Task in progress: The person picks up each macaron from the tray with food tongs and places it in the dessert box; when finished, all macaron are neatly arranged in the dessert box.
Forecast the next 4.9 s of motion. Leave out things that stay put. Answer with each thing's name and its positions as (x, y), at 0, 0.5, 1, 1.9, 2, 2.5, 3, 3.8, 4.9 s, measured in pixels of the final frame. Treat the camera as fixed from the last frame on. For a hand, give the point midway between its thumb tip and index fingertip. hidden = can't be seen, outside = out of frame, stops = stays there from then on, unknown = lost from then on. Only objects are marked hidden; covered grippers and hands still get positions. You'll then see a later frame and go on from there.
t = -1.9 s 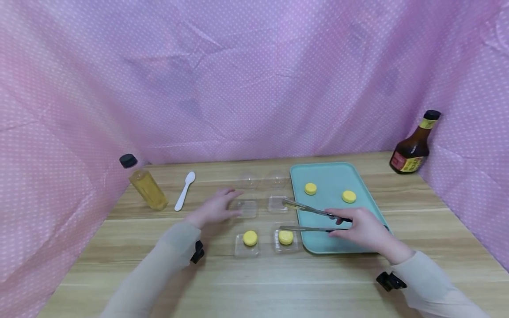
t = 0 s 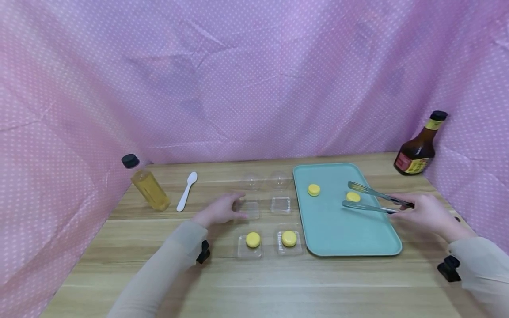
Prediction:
metal food tongs: (394, 205) (396, 206) (395, 208) (393, 205) (391, 204) (369, 196) (339, 193) (294, 196) (285, 199)
yellow macaron: (353, 198) (353, 198) (353, 200) (352, 196) (350, 195) (328, 189) (300, 190) (259, 198) (250, 208)
right hand: (391, 207) (393, 209) (394, 212) (391, 208) (389, 206) (367, 197) (336, 196) (291, 199) (280, 200)

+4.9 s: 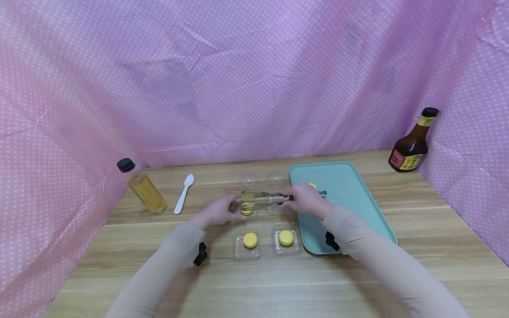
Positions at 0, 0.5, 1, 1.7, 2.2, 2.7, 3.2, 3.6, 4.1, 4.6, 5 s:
metal food tongs: (281, 199) (292, 193) (305, 188) (333, 187) (346, 189) (349, 189) (348, 190) (348, 190) (347, 189) (341, 186) (333, 187)
yellow macaron: (311, 187) (311, 187) (311, 187) (311, 187) (311, 187) (311, 187) (311, 187) (310, 187) (309, 186) (301, 182) (293, 184)
left hand: (241, 207) (242, 207) (243, 199) (265, 194) unknown
right hand: (276, 200) (288, 196) (302, 190) (330, 187) (344, 189) (346, 190) (344, 191) (344, 192) (343, 191) (338, 187) (330, 188)

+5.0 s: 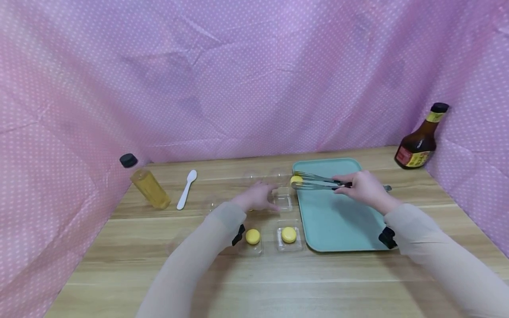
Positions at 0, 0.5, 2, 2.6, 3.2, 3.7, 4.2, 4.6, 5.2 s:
metal food tongs: (337, 185) (328, 191) (319, 194) (324, 191) (333, 191) (354, 193) (390, 194) (401, 199) (402, 207)
yellow macaron: (297, 181) (288, 190) (282, 201) stops
left hand: (278, 199) (279, 199) (278, 199) (279, 199) (274, 190) (257, 185) (234, 190) (220, 202) (211, 210)
right hand: (334, 186) (324, 192) (316, 196) (320, 194) (329, 191) (349, 191) (389, 193) (402, 198) (407, 204)

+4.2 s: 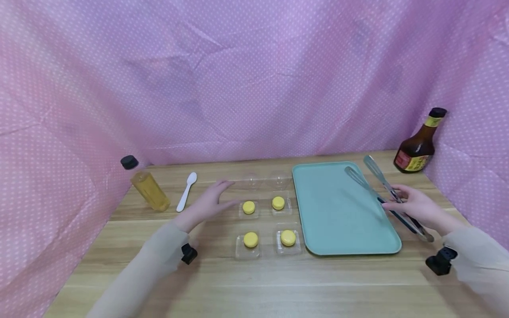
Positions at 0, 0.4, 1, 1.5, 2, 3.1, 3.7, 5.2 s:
metal food tongs: (388, 197) (400, 202) (401, 210) stops
clear plastic dome lid: (180, 247) (180, 247) (180, 247) (180, 247) (180, 247) (183, 246) (183, 245) (230, 219)
left hand: (234, 193) (220, 204) (210, 212) (203, 217) (191, 224) (183, 245) (180, 245) (232, 221)
right hand: (388, 196) (401, 201) (406, 208) (408, 207) (407, 205) (358, 198) (315, 209) (282, 225)

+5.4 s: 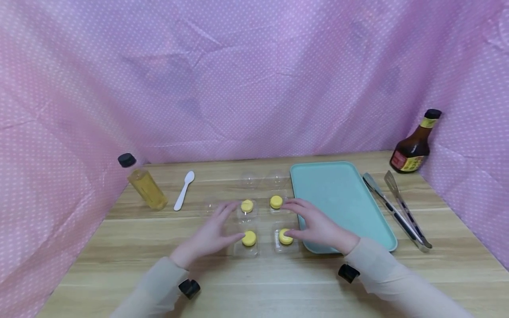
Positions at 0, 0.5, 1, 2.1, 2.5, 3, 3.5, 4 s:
clear plastic dome lid: (243, 217) (265, 227) (277, 230) (286, 237) stops
left hand: (241, 220) (261, 229) (274, 234) (280, 239) stops
right hand: (280, 222) (278, 227) (280, 233) (292, 240) stops

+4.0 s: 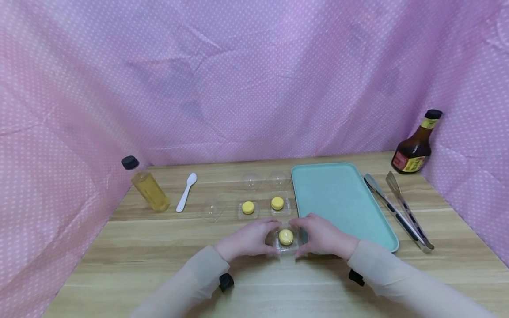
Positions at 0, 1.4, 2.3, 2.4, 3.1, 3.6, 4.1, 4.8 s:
left hand: (280, 240) (261, 218) (213, 206) (212, 206) (214, 206) (215, 208) stops
right hand: (291, 243) (292, 236) (290, 233) (289, 234) (277, 231) (272, 228) (266, 224) (261, 226)

